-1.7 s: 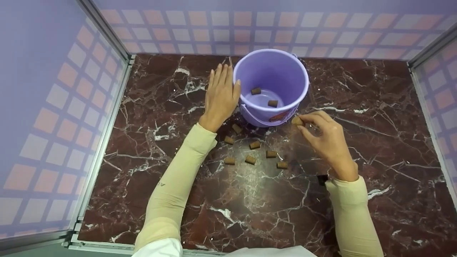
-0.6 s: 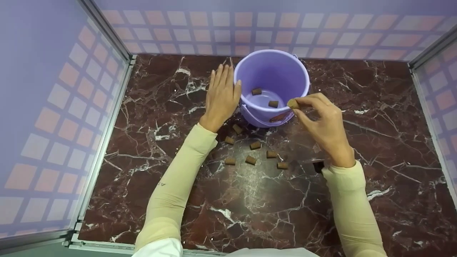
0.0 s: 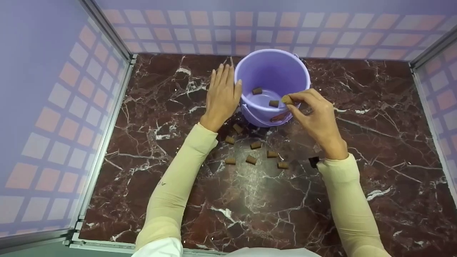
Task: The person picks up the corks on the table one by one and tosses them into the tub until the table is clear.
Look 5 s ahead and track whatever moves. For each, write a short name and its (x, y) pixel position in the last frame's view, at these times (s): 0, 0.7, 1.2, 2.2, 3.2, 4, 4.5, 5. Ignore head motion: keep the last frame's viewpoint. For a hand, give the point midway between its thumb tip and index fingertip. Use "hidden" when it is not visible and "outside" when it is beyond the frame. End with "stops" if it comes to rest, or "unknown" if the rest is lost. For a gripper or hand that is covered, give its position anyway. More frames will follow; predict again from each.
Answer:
right hand: (286, 100) (282, 96) (280, 94) (281, 92) (286, 94) (292, 106) (293, 121) (290, 133)

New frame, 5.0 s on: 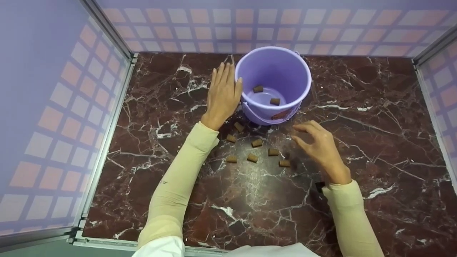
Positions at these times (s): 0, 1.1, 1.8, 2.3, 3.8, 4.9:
small brown cork: (284, 163) (284, 163) (284, 163) (284, 162) (284, 160) (291, 136)
right hand: (291, 131) (285, 152) (283, 159) (283, 160) (282, 157) (291, 135)

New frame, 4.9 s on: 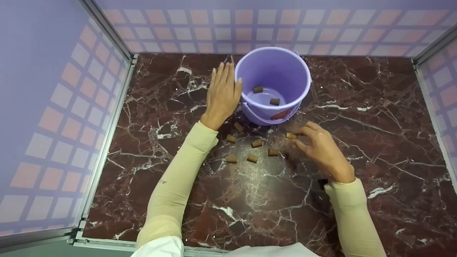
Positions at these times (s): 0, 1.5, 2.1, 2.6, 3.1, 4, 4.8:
small brown cork: (291, 136) (292, 104) (286, 93) (282, 93) (281, 92) (273, 90) (273, 90)
right hand: (291, 135) (292, 104) (285, 93) (281, 92) (279, 92) (280, 91) (284, 95)

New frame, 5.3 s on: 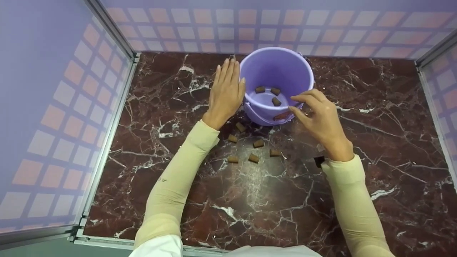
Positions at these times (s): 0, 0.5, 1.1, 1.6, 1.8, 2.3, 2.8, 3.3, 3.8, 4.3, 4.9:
right hand: (289, 101) (289, 107) (288, 115) (287, 120) (285, 123) (283, 128) (281, 132) (277, 139) (271, 148) (270, 153) (270, 151)

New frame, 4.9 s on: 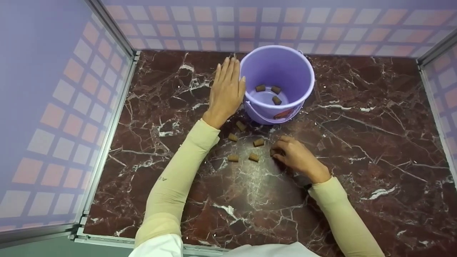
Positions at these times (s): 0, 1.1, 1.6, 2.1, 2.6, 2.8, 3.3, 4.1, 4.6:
small brown cork: (274, 152) (274, 152) (274, 146) (276, 137) (280, 126) (283, 121) (287, 108) (284, 99) (282, 95)
right hand: (270, 150) (270, 150) (272, 144) (274, 135) (278, 124) (281, 119) (285, 108) (281, 98) (279, 96)

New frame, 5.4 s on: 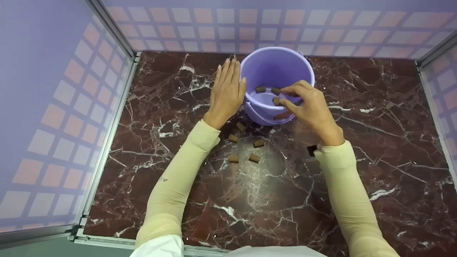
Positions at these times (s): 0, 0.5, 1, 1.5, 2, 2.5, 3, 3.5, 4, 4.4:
left hand: (238, 68) (238, 68) (238, 68) (238, 68) (239, 67) (237, 74) (234, 93) (237, 107) (240, 118) (239, 121)
right hand: (279, 95) (282, 91) (298, 75) (305, 72) stops

